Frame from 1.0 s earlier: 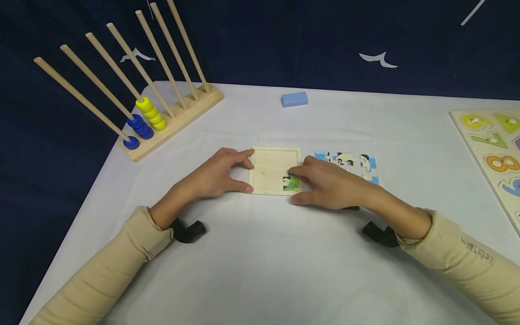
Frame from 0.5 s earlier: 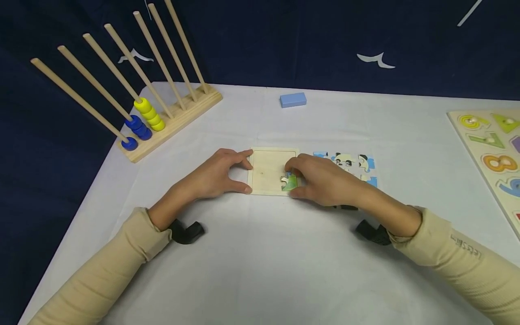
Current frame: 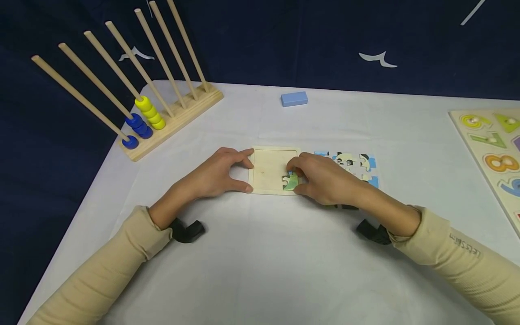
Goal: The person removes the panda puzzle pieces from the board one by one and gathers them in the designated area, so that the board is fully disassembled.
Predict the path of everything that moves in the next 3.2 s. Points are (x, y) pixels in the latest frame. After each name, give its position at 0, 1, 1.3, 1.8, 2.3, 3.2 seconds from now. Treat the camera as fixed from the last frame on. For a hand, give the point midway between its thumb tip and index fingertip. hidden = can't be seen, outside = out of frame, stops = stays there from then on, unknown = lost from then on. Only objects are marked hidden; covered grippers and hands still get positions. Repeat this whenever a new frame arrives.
green panda puzzle corner piece: (291, 181) (295, 185) (302, 187) (319, 189) (343, 194) (369, 205)
right hand: (297, 182) (303, 184) (310, 187) (326, 189) (350, 194) (377, 204)

